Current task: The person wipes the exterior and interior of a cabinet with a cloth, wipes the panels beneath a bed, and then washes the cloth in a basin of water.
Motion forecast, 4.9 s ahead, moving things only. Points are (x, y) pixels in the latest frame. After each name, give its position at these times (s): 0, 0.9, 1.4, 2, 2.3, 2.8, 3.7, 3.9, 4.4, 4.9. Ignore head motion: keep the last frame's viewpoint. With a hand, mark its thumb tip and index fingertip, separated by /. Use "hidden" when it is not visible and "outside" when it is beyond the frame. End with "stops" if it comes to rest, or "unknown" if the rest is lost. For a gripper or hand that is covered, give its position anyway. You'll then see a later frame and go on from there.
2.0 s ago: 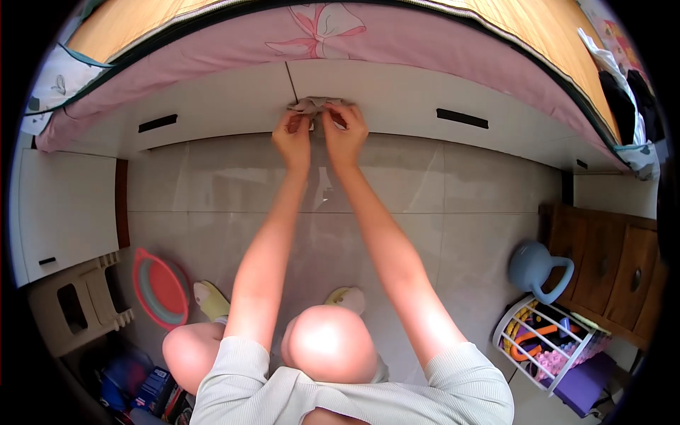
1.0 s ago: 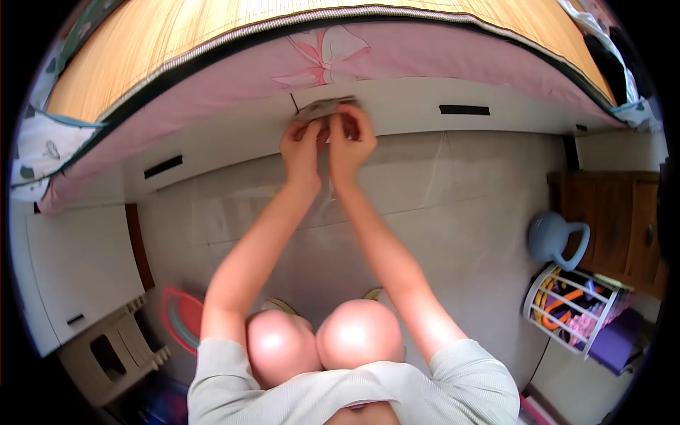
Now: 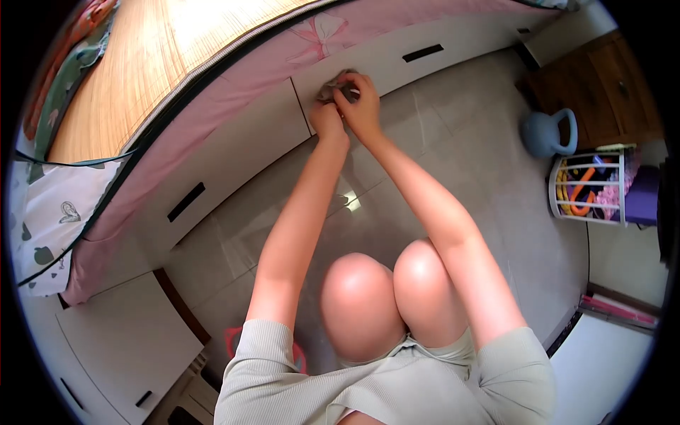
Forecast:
grey cleaning cloth: (339, 87) (381, 61) (349, 100) (385, 82) (326, 123) (379, 88) (412, 53) (421, 50) (450, 43) (443, 27)
left hand: (337, 99)/(337, 91) (373, 68)/(374, 73) (335, 111)/(336, 112) (376, 88)/(374, 93) (318, 127)/(322, 128) (369, 97)/(372, 101) (411, 73)/(404, 60) (422, 73)/(420, 53) (453, 68)/(451, 48) (444, 56)/(440, 39)
right hand: (336, 92)/(342, 81) (386, 63)/(389, 58) (359, 98)/(359, 94) (392, 80)/(392, 77) (332, 119)/(331, 117) (386, 85)/(386, 82) (423, 54)/(422, 48) (426, 57)/(425, 49) (453, 51)/(454, 41) (457, 35)/(456, 23)

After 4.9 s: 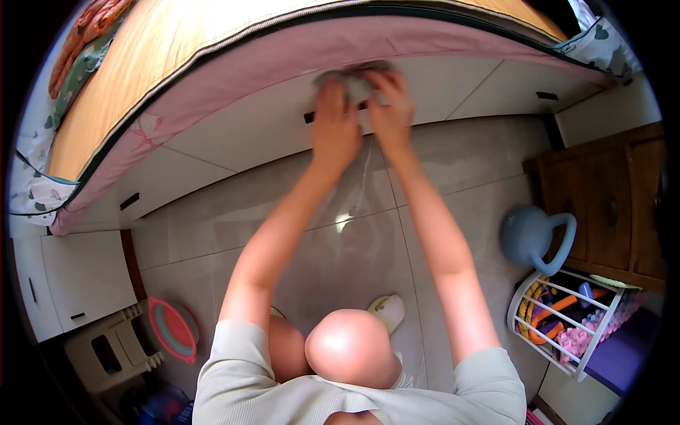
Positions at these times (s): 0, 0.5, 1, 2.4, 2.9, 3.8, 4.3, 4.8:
grey cleaning cloth: (354, 79) (288, 94) (362, 88) (354, 82) (483, 70) (456, 84) (374, 103) (464, 95)
left hand: (358, 118)/(351, 95) (320, 113)/(302, 88) (357, 128)/(357, 102) (374, 124)/(368, 88) (457, 108)/(471, 81) (449, 127)/(452, 94) (405, 143)/(391, 114) (450, 132)/(459, 103)
right hand: (372, 91)/(366, 73) (317, 88)/(313, 75) (371, 100)/(375, 87) (360, 85)/(366, 67) (483, 75)/(491, 67) (459, 90)/(465, 81) (381, 113)/(382, 103) (464, 100)/(472, 92)

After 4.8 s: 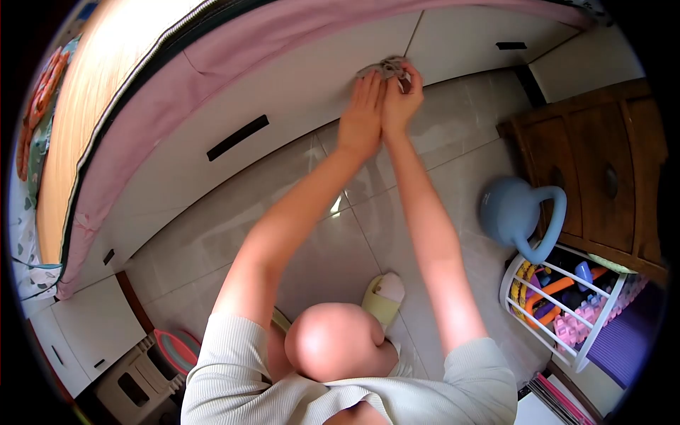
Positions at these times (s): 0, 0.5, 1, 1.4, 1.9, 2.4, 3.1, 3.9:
grey cleaning cloth: (389, 69) (254, 142) (205, 173) (287, 123) (387, 85) (311, 125) (218, 183) (325, 127)
left hand: (381, 119)/(382, 82) (282, 175)/(260, 147) (240, 194)/(215, 174) (314, 162)/(292, 131) (371, 123)/(381, 95) (302, 162)/(305, 134) (216, 216)/(213, 189) (302, 151)/(319, 130)
right hand: (390, 76)/(399, 64) (261, 145)/(259, 137) (209, 178)/(205, 172) (296, 126)/(294, 121) (393, 88)/(395, 82) (319, 125)/(321, 119) (226, 181)/(232, 173) (332, 123)/(331, 123)

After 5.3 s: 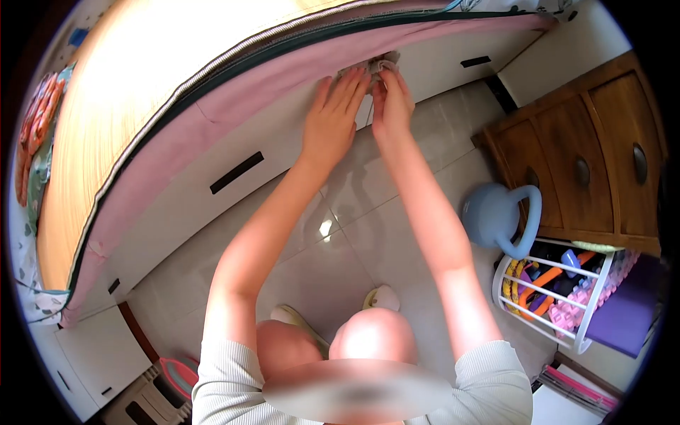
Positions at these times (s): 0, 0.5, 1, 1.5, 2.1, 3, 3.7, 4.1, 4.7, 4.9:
grey cleaning cloth: (377, 67) (380, 92) (384, 77) (403, 61) (450, 49) (389, 82) (373, 103) (415, 93) (375, 117) (398, 105)
left hand: (348, 119)/(366, 78) (341, 122)/(362, 84) (334, 125)/(354, 90) (393, 94)/(396, 66) (439, 86)/(442, 60) (384, 121)/(382, 98) (352, 135)/(360, 112) (390, 114)/(405, 95) (353, 137)/(368, 116) (374, 124)/(390, 104)
right hand: (383, 71)/(385, 63) (386, 98)/(392, 90) (397, 84)/(410, 79) (404, 71)/(420, 54) (454, 58)/(461, 47) (404, 91)/(402, 80) (384, 104)/(385, 94) (414, 97)/(418, 89) (377, 121)/(379, 116) (399, 107)/(400, 105)

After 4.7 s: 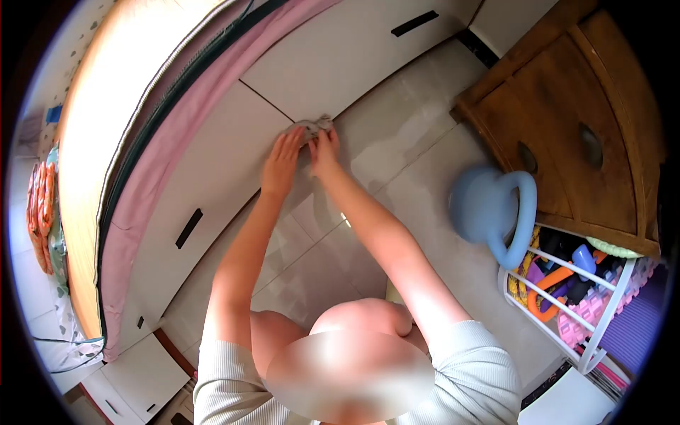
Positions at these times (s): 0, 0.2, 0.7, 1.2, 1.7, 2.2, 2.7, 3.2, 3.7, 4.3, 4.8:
grey cleaning cloth: (312, 129) (335, 107) (290, 104) (355, 18) (407, 11) (432, 9) (421, 31) (402, 41) (403, 63) (367, 76) (390, 58)
left hand: (288, 161)/(298, 134) (307, 140)/(319, 112) (300, 151)/(289, 121) (371, 67)/(363, 38) (404, 53)/(404, 24) (415, 44)/(420, 18) (394, 66)/(404, 44) (377, 75)/(389, 52) (390, 92)/(399, 71) (363, 116)/(361, 90) (382, 95)/(387, 68)
right hand: (319, 130)/(324, 122) (340, 106)/(345, 102) (303, 103)/(297, 90) (373, 34)/(366, 7) (414, 20)/(419, 8) (439, 12)/(440, 9) (426, 31)/(424, 26) (405, 44)/(414, 31) (403, 68)/(402, 61) (373, 88)/(372, 71) (392, 65)/(394, 54)

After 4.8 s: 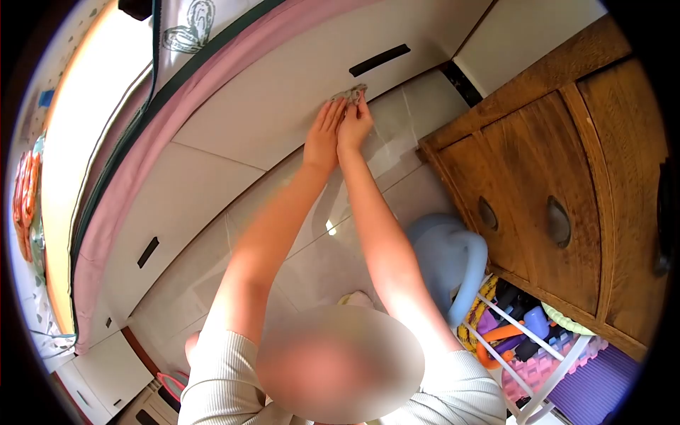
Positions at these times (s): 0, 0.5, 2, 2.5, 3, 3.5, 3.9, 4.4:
grey cleaning cloth: (351, 96) (251, 158) (116, 322) (134, 372) (162, 389) (179, 394) (178, 395) (184, 385)
left hand: (336, 137)/(345, 107) (243, 199)/(244, 168) (137, 329)/(120, 325) (143, 389)/(141, 382) (172, 396)/(170, 397) (179, 397)/(181, 398) (184, 402)/(184, 402) (193, 390)/(192, 391)
right hand: (352, 104)/(357, 91) (256, 165)/(261, 146) (119, 319)/(110, 319) (129, 366)/(128, 371) (153, 386)/(159, 390) (174, 394)/(177, 393) (170, 391)/(167, 388) (189, 384)/(188, 387)

